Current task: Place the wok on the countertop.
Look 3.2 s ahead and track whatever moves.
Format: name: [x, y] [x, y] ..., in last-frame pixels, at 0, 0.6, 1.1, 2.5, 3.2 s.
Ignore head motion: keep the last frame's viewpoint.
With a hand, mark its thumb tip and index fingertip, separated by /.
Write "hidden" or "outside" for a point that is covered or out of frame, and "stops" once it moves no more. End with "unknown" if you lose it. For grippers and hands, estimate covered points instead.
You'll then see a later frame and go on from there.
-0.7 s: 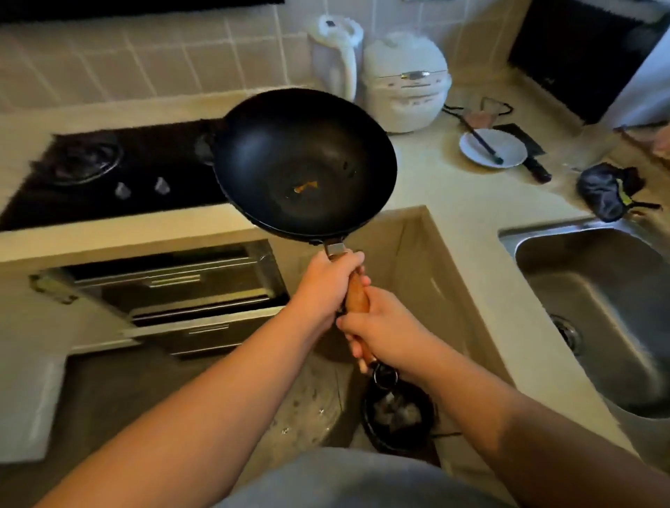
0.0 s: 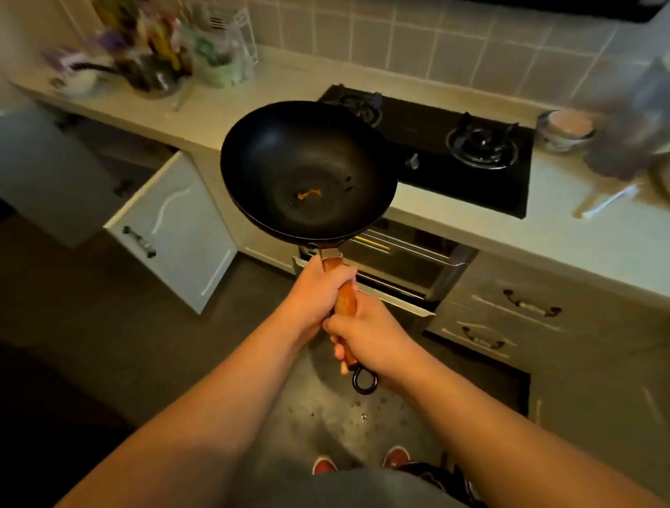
black wok with wooden handle: [309, 175] [208, 99] [168, 66] [249, 53] [250, 58]
left hand: [356, 270]/[355, 269] [264, 168]/[265, 162] [216, 128]/[214, 122] [242, 96]/[252, 98] [239, 100]/[250, 102]
right hand: [326, 326]/[322, 322] [248, 209]/[244, 208] [198, 157]/[194, 155] [215, 105]/[210, 102] [211, 109]/[212, 106]

